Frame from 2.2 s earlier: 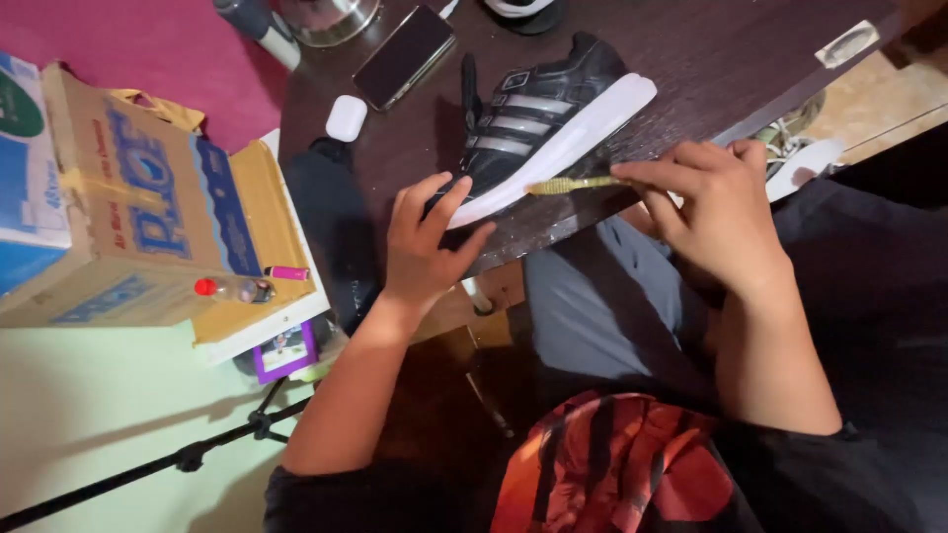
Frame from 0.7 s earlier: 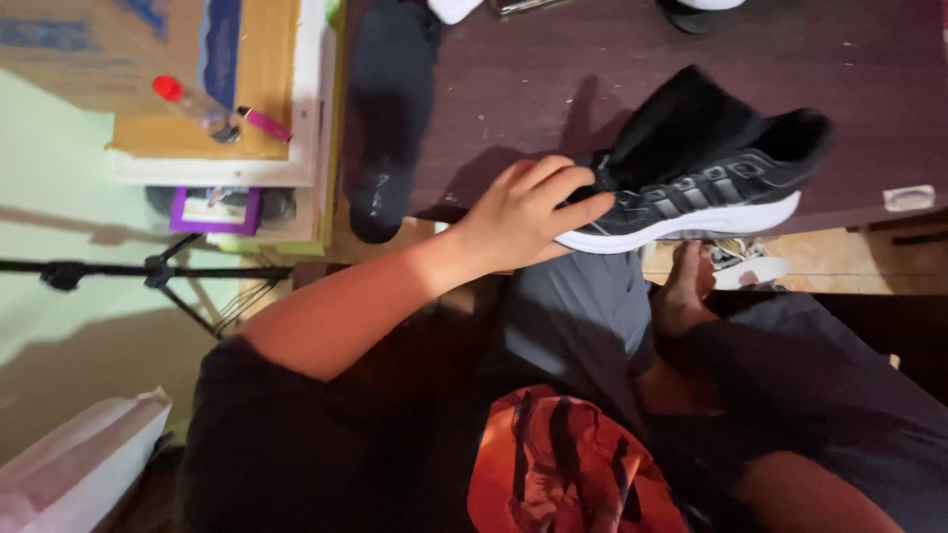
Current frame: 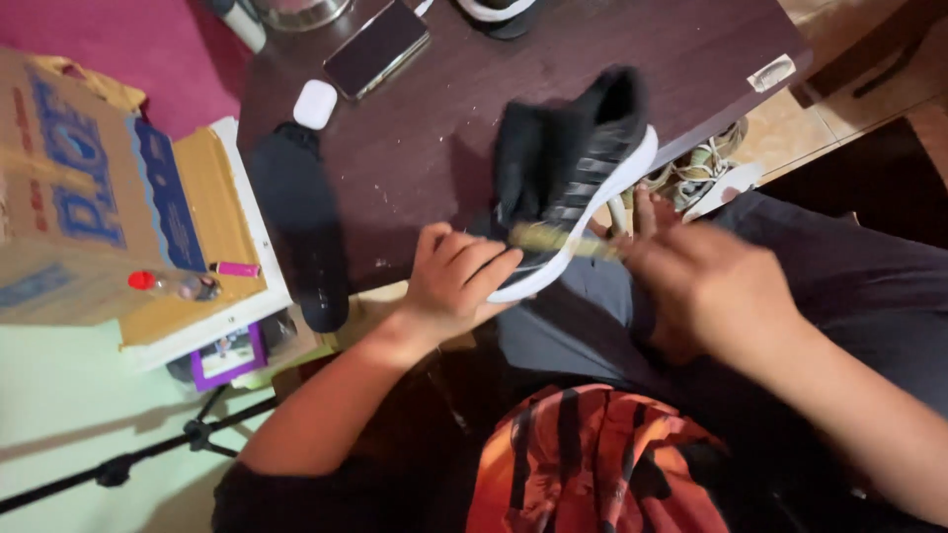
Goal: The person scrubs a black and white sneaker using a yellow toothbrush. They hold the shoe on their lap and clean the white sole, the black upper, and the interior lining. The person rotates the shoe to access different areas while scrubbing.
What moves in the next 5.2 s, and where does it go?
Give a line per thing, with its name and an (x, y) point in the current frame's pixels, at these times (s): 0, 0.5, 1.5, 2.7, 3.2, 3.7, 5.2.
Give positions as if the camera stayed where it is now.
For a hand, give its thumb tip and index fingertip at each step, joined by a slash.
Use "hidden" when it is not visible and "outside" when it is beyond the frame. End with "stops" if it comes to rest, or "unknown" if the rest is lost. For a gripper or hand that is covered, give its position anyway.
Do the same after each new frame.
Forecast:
black and white striped sneaker: (581, 185) (559, 172) (558, 184) (564, 197) (563, 194) (574, 196) (585, 184)
yellow toothbrush: (584, 246) (569, 226) (644, 153) (602, 201) (603, 194) (631, 215) (648, 145)
left hand: (531, 282)/(514, 253) (533, 288)/(487, 246) (521, 300)/(490, 278) (532, 314)/(522, 270) (516, 288)/(540, 284) (520, 318)/(540, 294) (528, 298)/(526, 247)
right hand: (653, 268)/(625, 236) (661, 229)/(639, 229) (666, 212)/(662, 183) (647, 234)/(629, 219) (651, 224)/(642, 198) (676, 229)/(663, 205) (631, 205)/(651, 145)

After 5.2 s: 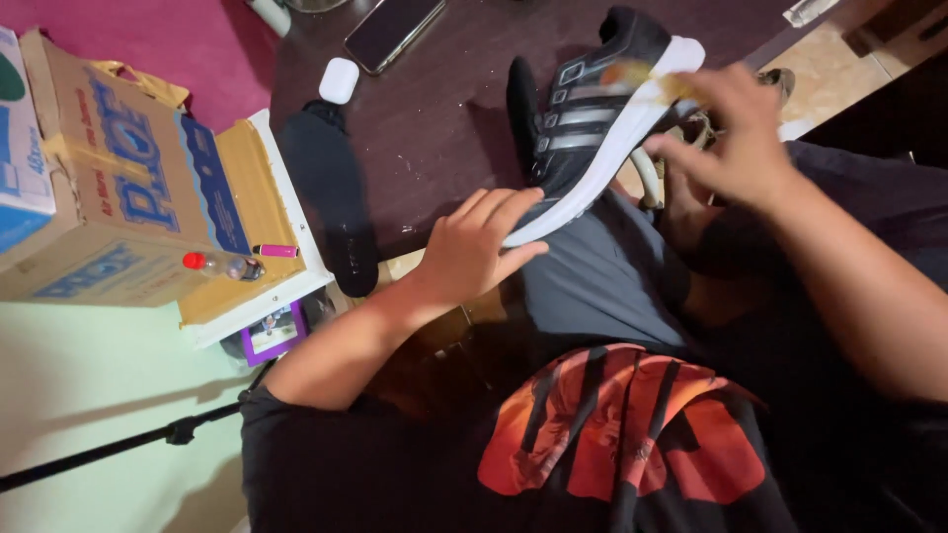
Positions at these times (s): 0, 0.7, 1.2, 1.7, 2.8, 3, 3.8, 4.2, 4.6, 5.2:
black and white striped sneaker: (597, 127) (595, 128) (600, 132) (629, 146) (604, 135) (606, 135) (603, 126) (599, 114) stops
yellow toothbrush: (664, 84) (602, 161) (619, 171) (626, 167) (615, 181) (629, 162) (655, 128) (614, 151) (587, 168) (594, 168)
left hand: (543, 249)/(540, 196) (533, 250)/(535, 187) (547, 252)/(545, 201) (545, 253)/(560, 203) (537, 263)/(547, 204) (537, 258)/(537, 208) (545, 252)/(531, 205) (550, 230)/(533, 190) (548, 232)/(537, 193) (541, 231)/(532, 187)
right hand: (648, 150)/(667, 85) (624, 163)/(619, 140) (655, 170)/(650, 147) (677, 154)/(651, 136) (674, 173)/(656, 161) (687, 152)/(659, 140) (697, 145)/(695, 141) (673, 153)/(645, 138) (652, 157)/(624, 143) (658, 157)/(650, 150)

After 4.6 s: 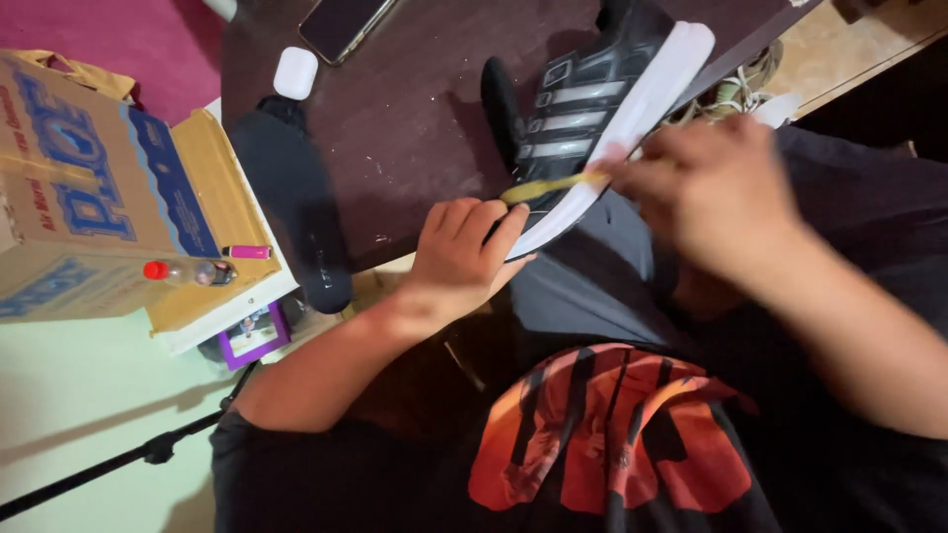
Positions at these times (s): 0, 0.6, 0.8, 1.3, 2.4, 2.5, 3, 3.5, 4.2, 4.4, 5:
black and white striped sneaker: (590, 124) (584, 121) (583, 126) (566, 127) (586, 139) (585, 136) (537, 114) (537, 155) (521, 143) stops
yellow toothbrush: (575, 181) (582, 180) (641, 143) (607, 161) (588, 203) (564, 203) (529, 157) (535, 173) (534, 169) (603, 128) (584, 136)
left hand: (534, 247)/(521, 209) (527, 246)/(515, 202) (523, 248)/(514, 207) (510, 232)/(526, 223) (528, 236)/(540, 235) (513, 233)/(533, 224) (450, 174)/(472, 158) (507, 203)/(478, 174) (469, 167)/(473, 170) stops
right hand: (645, 168)/(614, 154) (651, 167)/(643, 160) (675, 149)/(658, 128) (643, 155)/(657, 166) (655, 248)/(627, 206) (658, 230)/(609, 188) (598, 210)/(564, 167) (583, 212)/(566, 188) (589, 209)/(570, 186) (646, 192)/(627, 161) (630, 180)/(614, 146)

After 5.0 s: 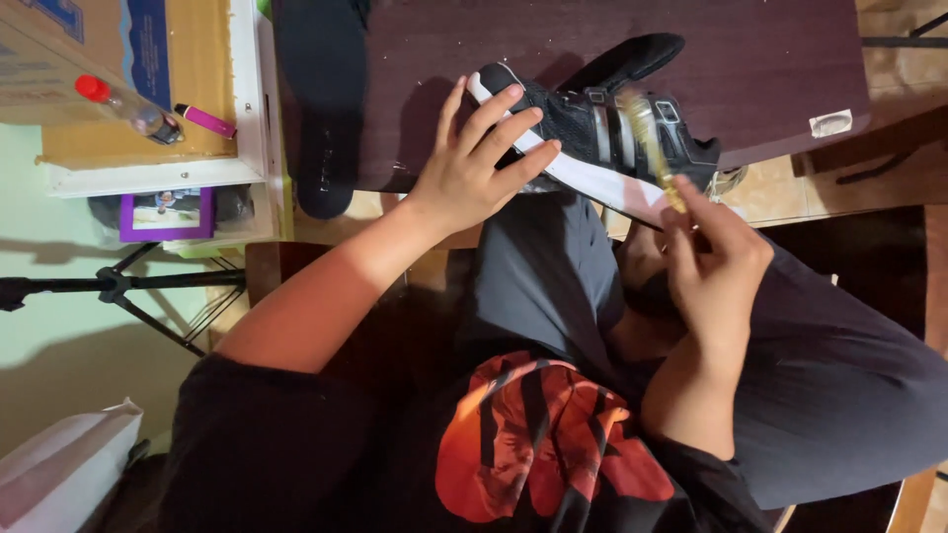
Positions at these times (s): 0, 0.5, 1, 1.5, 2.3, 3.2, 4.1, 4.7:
black and white striped sneaker: (610, 142) (610, 137) (607, 139) (598, 138) (583, 142) (582, 147) (582, 140) (585, 137)
yellow toothbrush: (658, 158) (637, 155) (634, 168) (618, 160) (616, 189) (610, 188) (597, 153) (620, 172)
left hand: (536, 144)/(554, 143) (548, 160)/(561, 142) (551, 152)/(570, 136) (536, 156)/(554, 148) (567, 201)/(575, 164) (567, 190)/(571, 168) (557, 160)/(575, 163) (561, 161)/(575, 157)
right hand: (677, 213)/(679, 179) (663, 223)/(661, 185) (644, 232)/(647, 205) (628, 221)/(632, 192) (626, 251)/(624, 220) (628, 246)/(626, 215) (612, 217)/(613, 188) (633, 230)/(631, 202)

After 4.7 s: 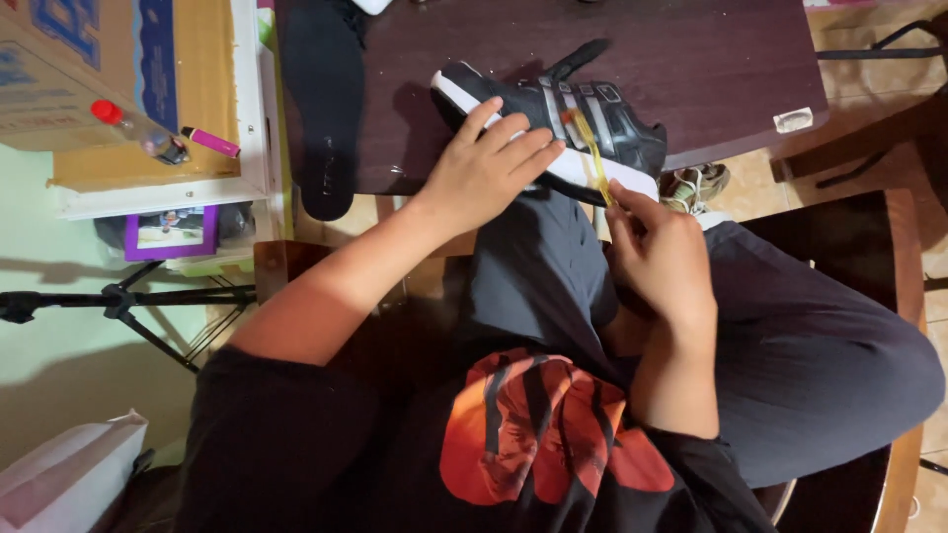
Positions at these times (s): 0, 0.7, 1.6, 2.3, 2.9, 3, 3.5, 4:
black and white striped sneaker: (563, 130) (556, 130) (551, 115) (557, 121) (548, 149) (557, 155) (566, 165) (550, 157)
yellow toothbrush: (597, 163) (603, 184) hidden hidden (609, 211) (607, 183) (608, 177) (610, 205)
left hand: (542, 153)/(555, 149) (541, 155)/(553, 151) (543, 156)/(555, 144) (543, 159)/(556, 143) (541, 205)/(558, 158) (551, 192)/(565, 170) (566, 208)/(574, 183) (548, 213)/(566, 165)
right hand: (612, 215)/(609, 190) (625, 236)/(625, 213) unknown

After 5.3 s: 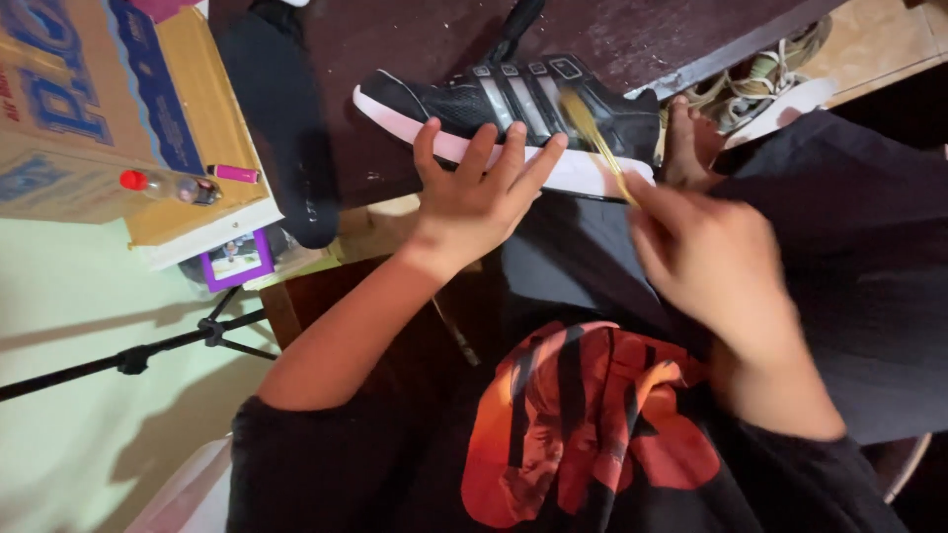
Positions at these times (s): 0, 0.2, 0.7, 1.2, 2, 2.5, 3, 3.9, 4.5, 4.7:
black and white striped sneaker: (512, 123) (520, 131) (519, 136) (524, 126) (526, 129) (523, 131) (521, 134) (517, 142) stops
yellow toothbrush: (606, 152) (648, 183) (629, 180) (611, 132) (609, 128) (643, 173) (621, 159) (637, 161) (657, 201) (599, 152)
left hand: (527, 156)/(555, 139) (523, 172)/(560, 145) (540, 176)/(562, 154) (549, 172)/(563, 152) (548, 194)/(568, 158) (545, 195)/(565, 157) (536, 186)/(564, 160) (542, 194)/(566, 167) (539, 185)/(564, 159) (534, 185)/(561, 160)
right hand: (644, 224)/(633, 184) (690, 244)/(670, 202) (663, 231)/(644, 185) (640, 201)/(630, 160) (643, 199)/(632, 169) (688, 241)/(670, 207) (654, 222)/(641, 180) (673, 219)/(660, 183) (699, 246)/(680, 213) (632, 216)/(628, 179)

